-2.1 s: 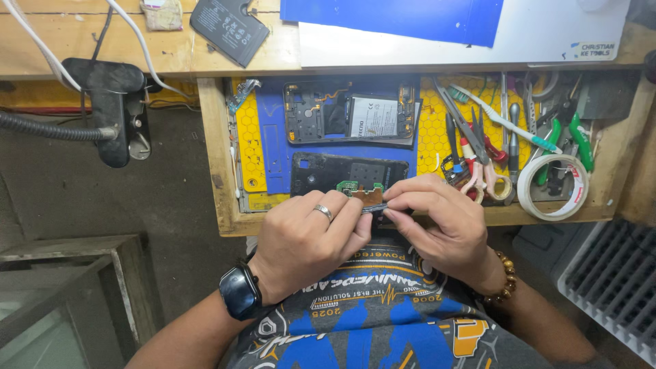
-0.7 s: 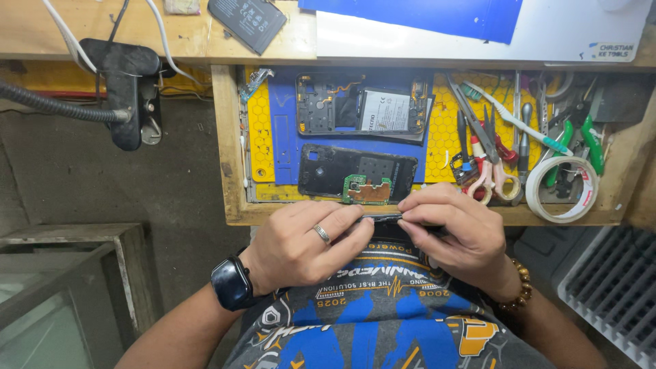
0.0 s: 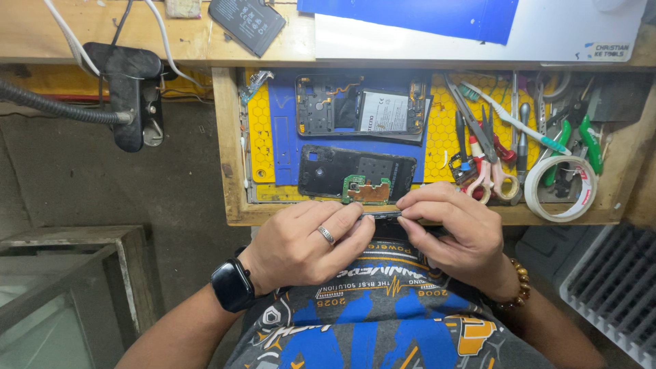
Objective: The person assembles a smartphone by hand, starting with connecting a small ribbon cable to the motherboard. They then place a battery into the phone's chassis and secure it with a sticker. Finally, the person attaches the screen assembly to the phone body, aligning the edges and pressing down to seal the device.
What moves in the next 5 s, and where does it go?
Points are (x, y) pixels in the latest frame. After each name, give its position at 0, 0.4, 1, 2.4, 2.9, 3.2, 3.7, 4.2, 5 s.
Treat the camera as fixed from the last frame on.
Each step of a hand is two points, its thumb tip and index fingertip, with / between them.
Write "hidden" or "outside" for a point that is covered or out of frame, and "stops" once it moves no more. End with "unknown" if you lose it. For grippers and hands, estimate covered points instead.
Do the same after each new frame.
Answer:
black phone chassis with flex cable: (367, 216) (367, 213) (369, 213) (384, 212) (384, 215) (391, 216) (406, 210) stops
left hand: (353, 236)/(366, 219) (353, 234)/(365, 216) (351, 235)/(367, 216) (382, 230)/(378, 200) (389, 222)/(378, 217) (386, 223)/(378, 218) (401, 218)/(403, 203) (407, 212)/(410, 196) (408, 211)/(409, 191)
right hand: (403, 219)/(409, 209) (407, 223)/(400, 209) (395, 227)/(385, 213) (404, 218)/(415, 199) (402, 225)/(405, 213) (405, 226)/(405, 215) (423, 231)/(424, 217) (428, 223)/(428, 209) (419, 212)/(428, 202)

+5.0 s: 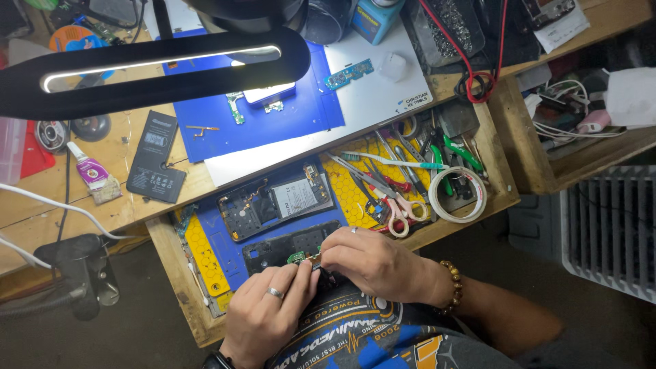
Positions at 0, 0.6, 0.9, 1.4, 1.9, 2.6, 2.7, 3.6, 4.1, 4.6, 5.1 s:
black phone chassis with flex cable: (318, 275) (302, 260) (296, 270) (291, 276) (293, 271) (280, 261) (282, 260) (277, 258) (275, 257) (282, 257) (285, 257)
left hand: (316, 275)/(307, 259) (289, 254)/(284, 250) (287, 247)/(295, 253) (290, 238)/(291, 245) (286, 233)/(317, 233) (277, 243)/(273, 213) (277, 246)/(265, 212) (288, 247)/(254, 211) (285, 246)/(258, 208) (281, 242)/(267, 210) (287, 241)/(271, 212)
right hand: (327, 271)/(326, 261) (328, 232)/(319, 210) (327, 227)/(317, 211) (318, 234)/(308, 214) (314, 230)/(303, 212) (296, 223)/(290, 213) (294, 229)/(286, 225) (282, 227)/(279, 224) (283, 225)/(279, 224) (282, 215)/(279, 220) (286, 213)/(286, 216)

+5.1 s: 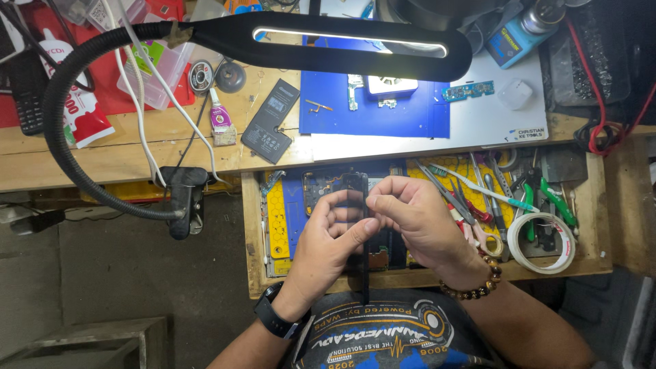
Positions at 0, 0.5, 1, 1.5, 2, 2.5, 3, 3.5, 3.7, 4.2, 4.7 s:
black phone chassis with flex cable: (360, 238) (364, 239) (361, 238) (364, 242) (363, 239) (363, 237) (359, 239) (347, 241) (346, 242) (342, 251) (340, 258)
left hand: (369, 223)/(356, 195) (368, 220)/(358, 197) (371, 223)/(358, 194) (369, 220)/(367, 202) (374, 225)/(358, 194) (370, 224)/(353, 190) (366, 222)/(352, 189) (349, 215)/(367, 220) (347, 214)/(367, 222) (333, 206)/(375, 225) (333, 207)/(375, 238)
right hand: (374, 198)/(372, 201) (375, 194)/(373, 199) (376, 197)/(373, 200) (377, 196)/(372, 201) (375, 201)/(374, 203) (374, 206)/(372, 205) (367, 207)/(366, 202) (368, 198)/(365, 188) (362, 196)/(360, 184) (367, 200)/(365, 187) (378, 208)/(366, 204)

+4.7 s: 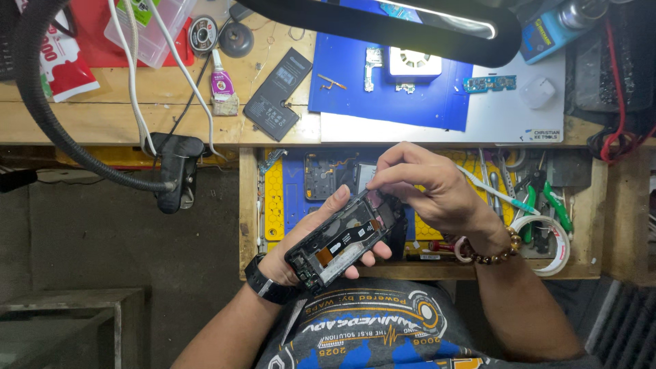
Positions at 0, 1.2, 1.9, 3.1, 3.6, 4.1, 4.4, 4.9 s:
black phone chassis with flex cable: (340, 240) (340, 249) (343, 251) (329, 214) (314, 225) (266, 205) (274, 206) (264, 200)
left hand: (336, 187)/(377, 223) (349, 195)/(376, 232) (352, 196)/(380, 233) (299, 181)/(356, 189) (315, 237)/(330, 199) (272, 211)/(273, 174) (279, 213)/(280, 182) (272, 207)/(267, 173)
right hand: (386, 191)/(374, 186) (378, 213)/(377, 206) (373, 227)/(372, 218) outside/(456, 361) (458, 257)/(465, 250) (421, 205)/(428, 203) (421, 202)/(421, 198) (387, 234)/(389, 225)

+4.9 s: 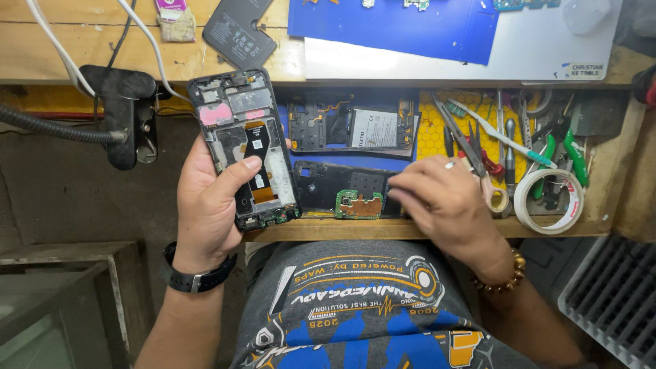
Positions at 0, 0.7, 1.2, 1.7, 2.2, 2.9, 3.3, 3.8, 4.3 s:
black phone chassis with flex cable: (244, 151) (264, 159) (315, 167) (352, 176) (362, 181) (365, 185) stops
green motherboard with copper shield: (359, 205) (355, 214) (397, 173) (416, 151) (416, 130) (385, 130) (382, 131) (378, 141) (378, 145)
left hand: (255, 160)/(246, 116) (270, 161)/(264, 121) (318, 167)/(320, 136) (354, 173)/(359, 147) (365, 179)/(369, 154) (369, 181)/(374, 151) (367, 181)/(370, 152) (369, 187)/(370, 154) (373, 191)/(372, 149)
right hand: (392, 193)/(395, 182) (375, 223)/(380, 210) (420, 183)/(416, 169) (444, 163)/(440, 146) (453, 140)/(457, 124) (420, 129)/(418, 122) (417, 133)/(415, 124) (412, 139)/(407, 130) (414, 144)/(411, 136)

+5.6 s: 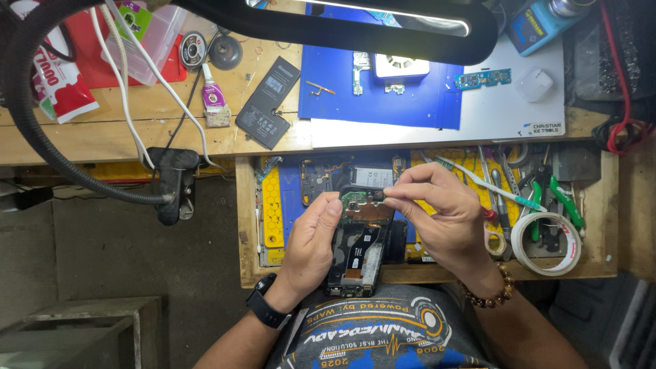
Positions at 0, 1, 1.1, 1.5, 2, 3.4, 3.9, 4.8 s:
black phone chassis with flex cable: (359, 242) (354, 239) (355, 241) (354, 241) (355, 242) (355, 238) (356, 237) (325, 223)
green motherboard with copper shield: (366, 207) (359, 207) (360, 209) (361, 209) (362, 209) (361, 200) (361, 199) (322, 183)
left hand: (336, 202)/(357, 204) (328, 198)/(346, 199) (330, 200)/(349, 199) (332, 202)/(339, 174) (333, 205)/(345, 178) (341, 217)/(342, 169) (350, 218)/(338, 170) (313, 202)/(299, 157)
right hand: (388, 202)/(389, 191) (387, 219)/(392, 191) (376, 233)/(385, 202) (380, 230)/(384, 210) (379, 230)/(384, 211) (379, 222)/(385, 202) (399, 206)/(403, 194) (451, 189)/(461, 177)

